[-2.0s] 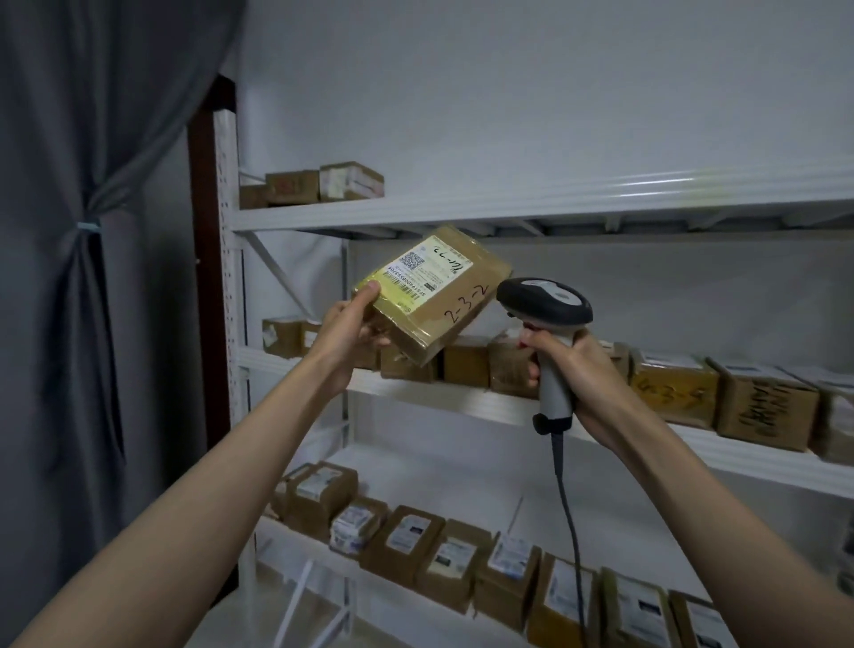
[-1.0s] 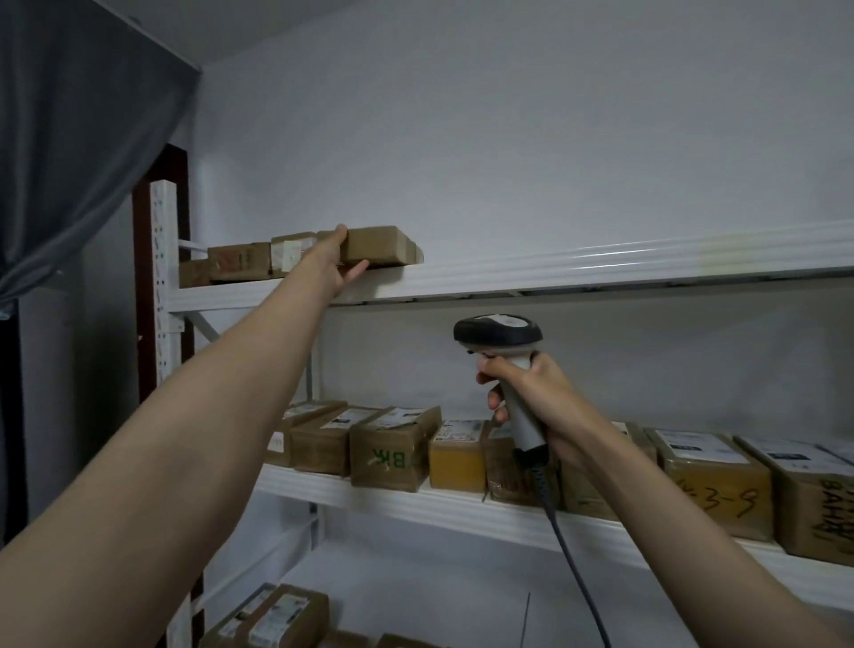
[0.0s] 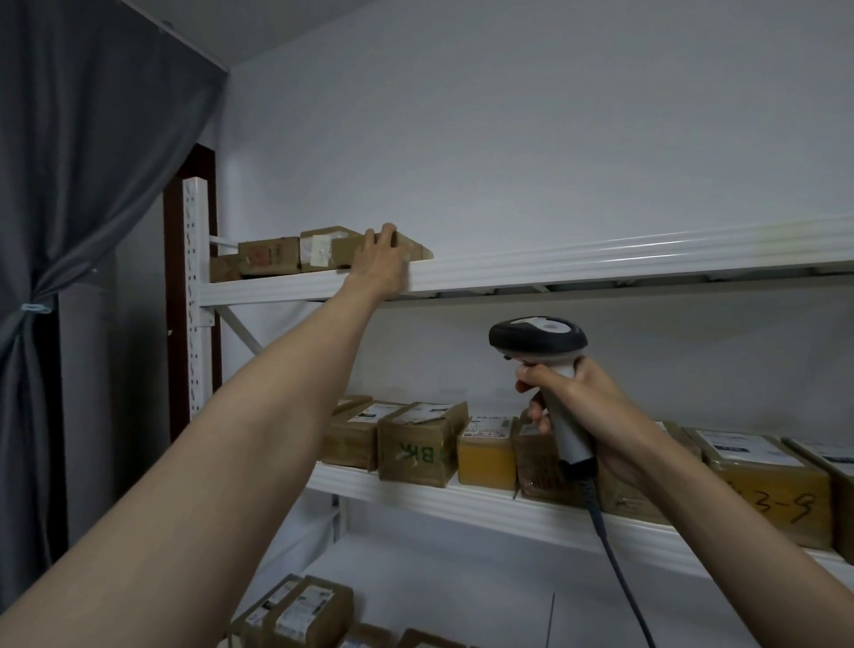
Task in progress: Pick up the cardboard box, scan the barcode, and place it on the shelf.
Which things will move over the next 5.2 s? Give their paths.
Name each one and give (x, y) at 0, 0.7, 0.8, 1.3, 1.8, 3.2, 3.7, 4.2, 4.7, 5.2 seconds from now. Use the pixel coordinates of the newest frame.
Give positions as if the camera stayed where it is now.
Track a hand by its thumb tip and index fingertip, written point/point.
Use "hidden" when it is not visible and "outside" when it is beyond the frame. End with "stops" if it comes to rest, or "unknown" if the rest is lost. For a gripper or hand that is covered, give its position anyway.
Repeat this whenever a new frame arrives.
corded barcode scanner: (548, 370) (546, 386) (554, 394) (744, 550) hidden hidden hidden hidden hidden hidden
left hand: (394, 265)/(401, 245) (401, 271)/(399, 254) (417, 272)/(416, 260) (593, 453)/(600, 443) outside unknown
right hand: (515, 369)/(516, 365) (511, 381)/(513, 378) (518, 392)/(519, 389) (695, 543)/(689, 537) unknown

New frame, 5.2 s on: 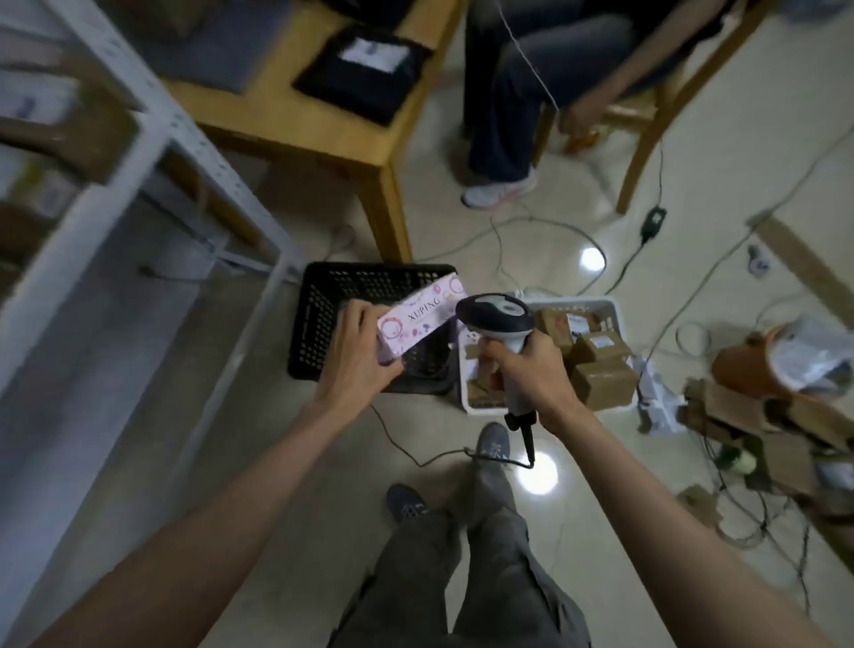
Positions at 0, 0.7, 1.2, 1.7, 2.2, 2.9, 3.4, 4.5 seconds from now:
corded barcode scanner: (504, 342) (119, 330) outside outside outside hidden hidden hidden
pink patterned XUPING box: (420, 315) (12, 437) outside outside outside hidden hidden hidden
left hand: (397, 365)/(385, 317) (12, 537)/outside outside outside outside unknown
right hand: (485, 341)/(489, 345) (100, 361)/(133, 369) outside outside outside unknown

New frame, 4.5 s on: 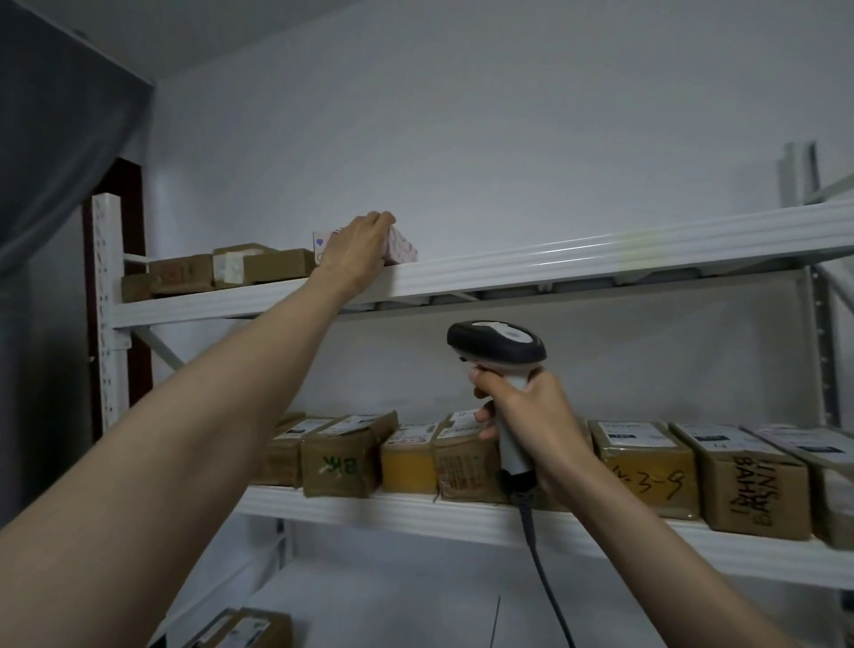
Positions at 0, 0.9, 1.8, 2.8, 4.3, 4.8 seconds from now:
corded barcode scanner: (504, 377) (572, 421) outside hidden hidden hidden
left hand: (373, 253)/(385, 220) (407, 310)/(402, 280) outside unknown
right hand: (473, 372)/(480, 367) (539, 417)/(539, 419) outside unknown

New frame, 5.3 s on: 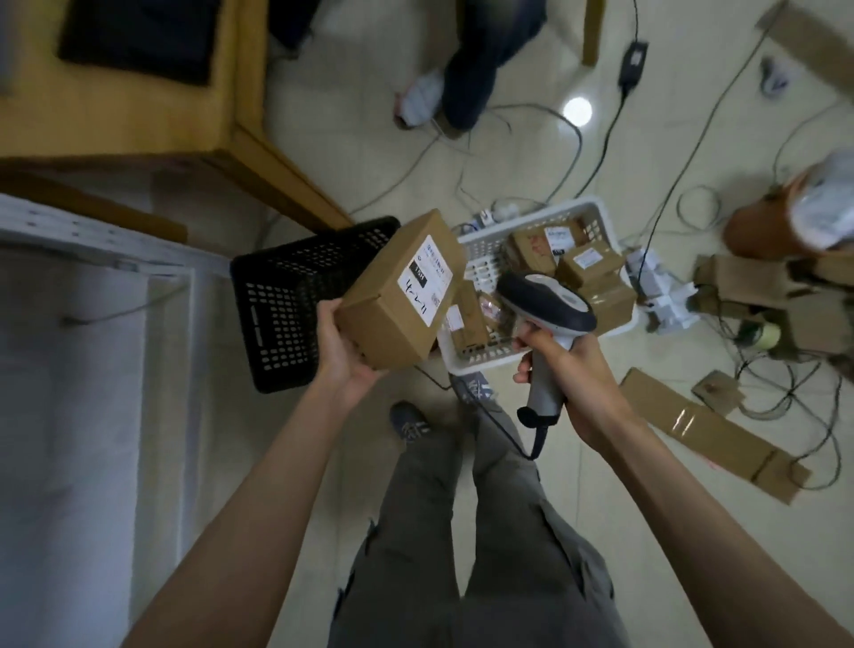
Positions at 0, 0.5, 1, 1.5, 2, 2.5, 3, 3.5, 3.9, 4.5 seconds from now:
corded barcode scanner: (546, 329) (309, 369) outside outside outside hidden hidden hidden hidden hidden
long cardboard box marked 4-2-11: (403, 290) (116, 404) outside outside outside hidden hidden hidden hidden hidden
left hand: (344, 298)/(380, 300) (54, 449)/(127, 412) outside outside outside unknown
right hand: (520, 330)/(515, 325) (285, 402)/(295, 395) outside outside outside unknown

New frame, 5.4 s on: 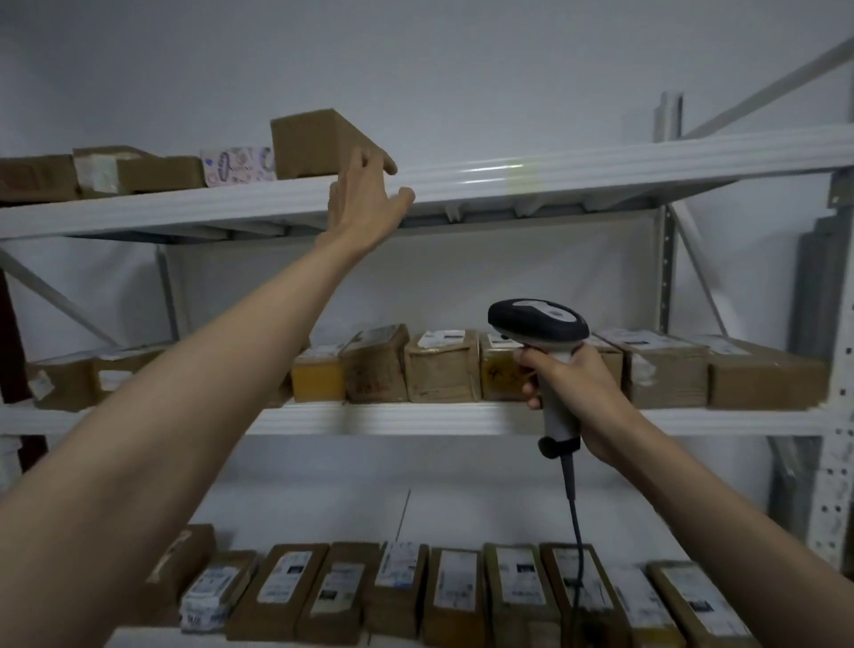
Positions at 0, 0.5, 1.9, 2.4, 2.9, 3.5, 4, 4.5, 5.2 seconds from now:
corded barcode scanner: (546, 351) (713, 592) hidden hidden hidden hidden outside outside outside
taped cardboard box with red-edged label: hidden hidden hidden hidden hidden hidden outside outside (519, 632)
left hand: (404, 189)/(392, 177) (586, 478)/(580, 487) unknown
right hand: (515, 353)/(512, 353) (670, 579)/(667, 570) unknown

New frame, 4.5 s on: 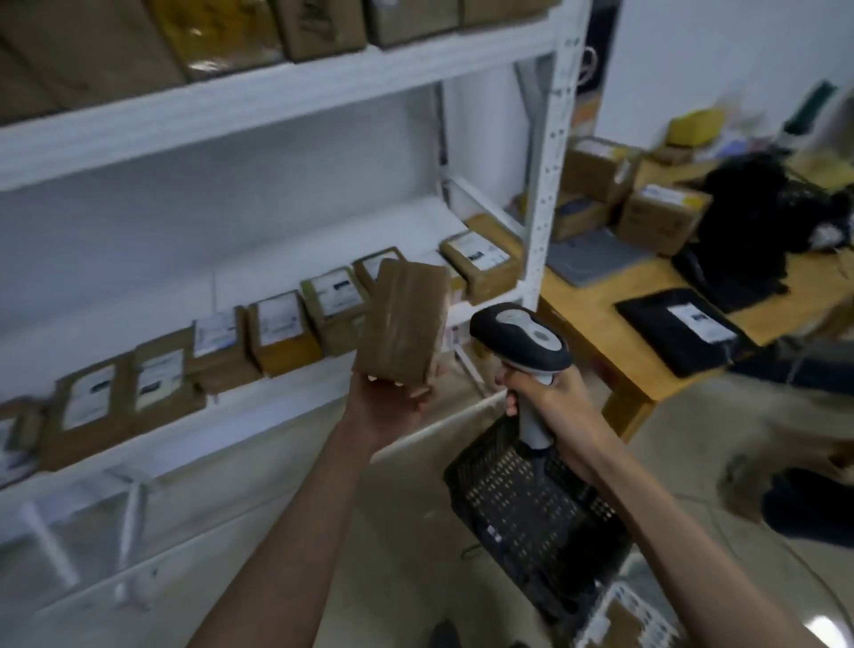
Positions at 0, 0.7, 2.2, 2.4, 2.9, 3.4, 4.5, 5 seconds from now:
corded barcode scanner: (526, 358) (448, 323) outside outside outside outside (450, 132) (680, 451)
taped cardboard box with red-edged label: (403, 323) (298, 308) hidden hidden hidden hidden hidden hidden
left hand: (382, 355)/(422, 354) (316, 336)/(360, 321) unknown
right hand: (502, 375)/(500, 373) (444, 357)/(440, 318) outside outside outside outside (417, 149)/(418, 134) (651, 451)/(655, 444)

